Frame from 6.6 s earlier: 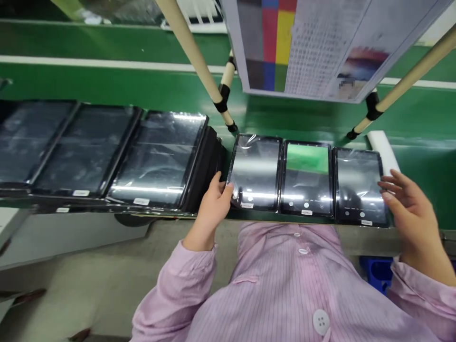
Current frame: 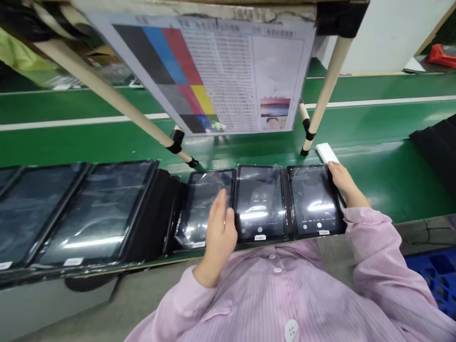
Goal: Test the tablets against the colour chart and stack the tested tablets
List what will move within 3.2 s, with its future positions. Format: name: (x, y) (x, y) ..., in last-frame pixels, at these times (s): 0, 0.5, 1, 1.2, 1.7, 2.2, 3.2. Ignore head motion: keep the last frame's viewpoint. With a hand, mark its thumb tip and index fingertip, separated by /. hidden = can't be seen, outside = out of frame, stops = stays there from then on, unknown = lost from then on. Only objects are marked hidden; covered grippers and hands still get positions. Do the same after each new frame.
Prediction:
black tablet in clear film: (315, 199) (322, 207) (278, 193) (239, 178) (210, 161) (208, 157) (198, 164)
left hand: (238, 211)/(236, 197) (297, 236)/(310, 246) (232, 238)/(243, 207) (187, 236)/(201, 206) (229, 230)/(144, 198) (235, 231)/(148, 196) (240, 242)/(126, 227)
right hand: (328, 161)/(324, 167) (342, 165)/(335, 169) (330, 177)/(333, 140) (290, 186)/(287, 140) (259, 153)/(240, 152) (258, 152)/(233, 154) (275, 168)/(235, 152)

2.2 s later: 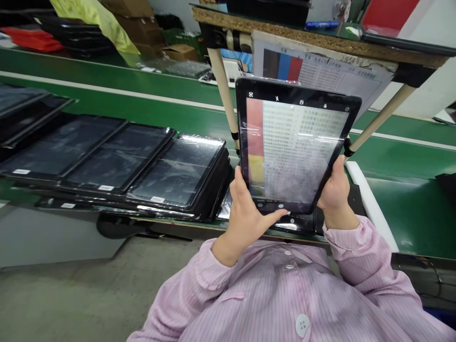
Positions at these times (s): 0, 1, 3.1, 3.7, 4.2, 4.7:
black tablet in clear film: (292, 147) (297, 149) (349, 202) (356, 211) (341, 209) (340, 207)
left hand: (289, 210)/(236, 165) (292, 220)/(238, 179) (318, 193)/(311, 186) (330, 202)/(321, 195) (332, 212)/(331, 189) (352, 189)/(355, 190)
right hand: (340, 151)/(307, 150) (356, 164)/(314, 148) (419, 208)/(396, 170) (421, 202)/(392, 180) (367, 194)/(358, 186) (366, 199)/(349, 194)

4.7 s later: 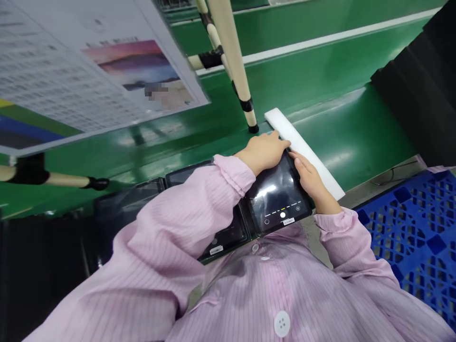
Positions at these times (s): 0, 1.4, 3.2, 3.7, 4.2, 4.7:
black tablet in clear film: outside outside outside outside outside (74, 257)
black tablet in clear film: outside outside outside outside outside (193, 211)
black tablet in clear film: outside outside outside outside (33, 265) (270, 187)
left hand: (280, 149)/(289, 145) (158, 234)/(160, 213) unknown
right hand: (295, 158)/(285, 153) (245, 209)/(235, 194) (137, 229)/(153, 219) outside/(56, 214) (90, 210)/(115, 169) (302, 161)/(303, 145)

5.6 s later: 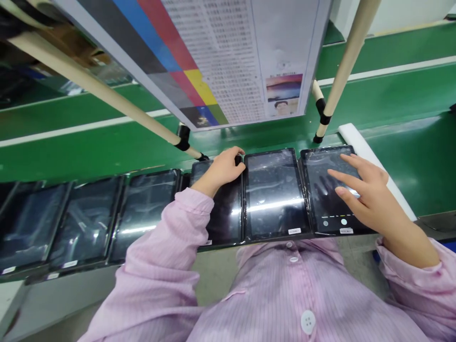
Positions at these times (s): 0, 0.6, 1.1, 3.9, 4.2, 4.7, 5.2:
white foam strip: (372, 159) (372, 159) (372, 159) hidden (312, 181) (331, 182) (352, 183)
left hand: (241, 165)/(244, 155) (269, 156)/(273, 147) (296, 156)/(294, 139) (227, 253)/(237, 235) (264, 243)/(271, 228) (285, 243)/(293, 232) (310, 236)/(315, 226)
right hand: (338, 185)/(327, 175) (370, 188)/(361, 176) (349, 198)/(338, 185) unknown

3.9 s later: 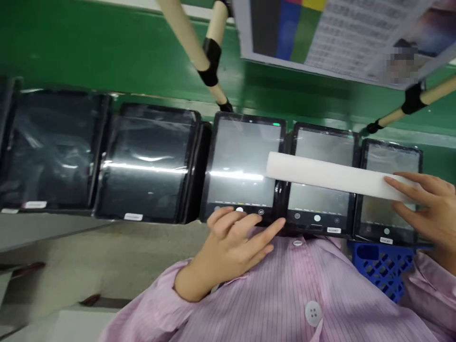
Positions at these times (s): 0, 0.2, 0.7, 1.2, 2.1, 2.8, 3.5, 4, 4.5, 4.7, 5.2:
white foam strip: hidden (368, 181) (404, 191) (414, 197) (439, 190) (436, 155) stops
black tablet in clear film: (244, 169) (244, 169) (244, 169) (244, 169) (244, 169) (244, 169) (244, 169) (245, 165) (250, 164) (304, 137) (348, 103)
left hand: (269, 240)/(281, 222) (304, 235)/(315, 222) (337, 245)/(344, 234) (360, 242)/(368, 234) (334, 241)/(350, 235) (316, 243)/(324, 225) (232, 208)/(225, 183) (211, 161)/(207, 145) (169, 215)/(202, 159) (184, 225)/(208, 155) (310, 217)/(206, 158)

